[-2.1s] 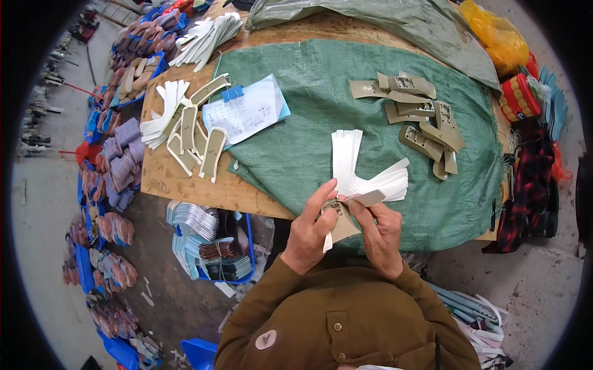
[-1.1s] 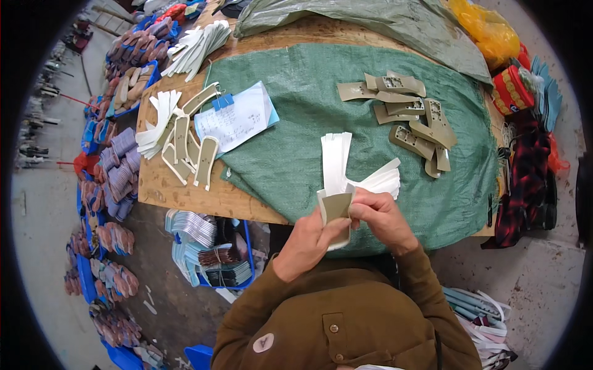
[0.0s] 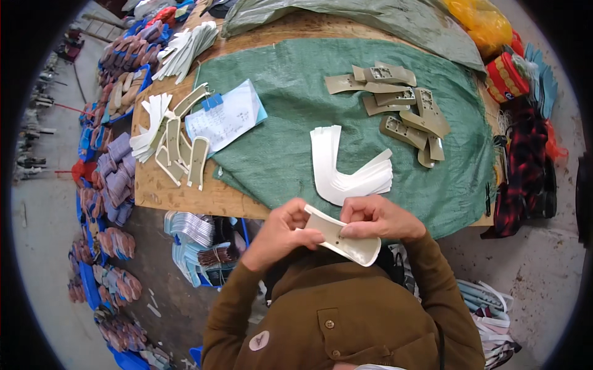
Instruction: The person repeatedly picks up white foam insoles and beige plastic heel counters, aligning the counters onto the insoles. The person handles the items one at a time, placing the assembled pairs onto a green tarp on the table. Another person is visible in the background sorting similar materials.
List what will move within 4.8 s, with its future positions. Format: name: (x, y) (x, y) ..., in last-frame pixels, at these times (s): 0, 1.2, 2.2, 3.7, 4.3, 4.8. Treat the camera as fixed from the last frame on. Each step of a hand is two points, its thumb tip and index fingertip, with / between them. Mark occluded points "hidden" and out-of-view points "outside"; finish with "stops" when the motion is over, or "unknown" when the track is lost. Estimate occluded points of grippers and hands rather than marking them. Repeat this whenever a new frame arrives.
beige plastic piece with white edging: (341, 237) (332, 258) (340, 208) (159, 148) (166, 152) (166, 152)
white U-shaped foam strip: (335, 188) (335, 188) (335, 188) (335, 188) (350, 185) (361, 178)
left hand: (323, 235)/(322, 217) (326, 260)/(323, 263) (336, 216)/(337, 219) (174, 154)/(159, 150) (338, 220)/(346, 226) (354, 214)/(350, 188)
right hand: (346, 233)/(349, 231) (333, 234)/(342, 233) (357, 175)/(339, 179) (343, 206)/(342, 191) (359, 205)/(358, 197) (372, 177)/(372, 171)

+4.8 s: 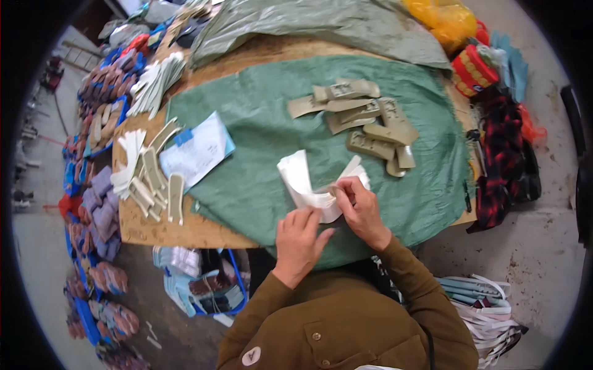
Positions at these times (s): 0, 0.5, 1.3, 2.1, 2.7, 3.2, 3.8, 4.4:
beige plastic heel counter: (387, 134) (387, 134) (410, 187) (324, 215) (329, 229) (315, 243) (311, 237) (316, 229)
white U-shaped foam strip: (320, 203) (305, 214) (306, 223) (300, 228) (298, 229) (305, 226) (308, 224) (305, 208)
left hand: (328, 232)/(319, 208) (298, 210)/(314, 204) (282, 213)/(304, 200) (282, 217)/(306, 204) (276, 211)/(297, 206) (291, 237)/(292, 230) (283, 242)/(296, 228) (302, 225)/(306, 218)
right hand: (339, 194)/(339, 189) (413, 145)/(422, 145) (406, 193)/(407, 185) (321, 229)/(314, 209) (324, 241)/(318, 223) (325, 244)/(317, 232) (322, 245)/(317, 231) (310, 247)/(305, 225)

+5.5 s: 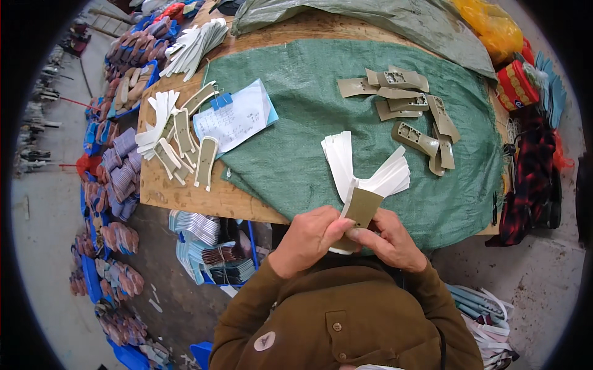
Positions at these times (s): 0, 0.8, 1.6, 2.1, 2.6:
beige plastic heel counter: (358, 215) (325, 235) (339, 221) (339, 214) (337, 232)
white U-shaped foam strip: (343, 248) (332, 205) (344, 208) (339, 237) (337, 260)
left hand: (348, 225)/(335, 227) (318, 230)/(315, 224) (330, 222)/(327, 214) (341, 222)/(339, 210) (340, 213)/(339, 213)
right hand: (354, 233)/(350, 219) (344, 205)/(336, 202) (356, 207)/(346, 210) (362, 197)/(350, 204) (348, 192)/(351, 211)

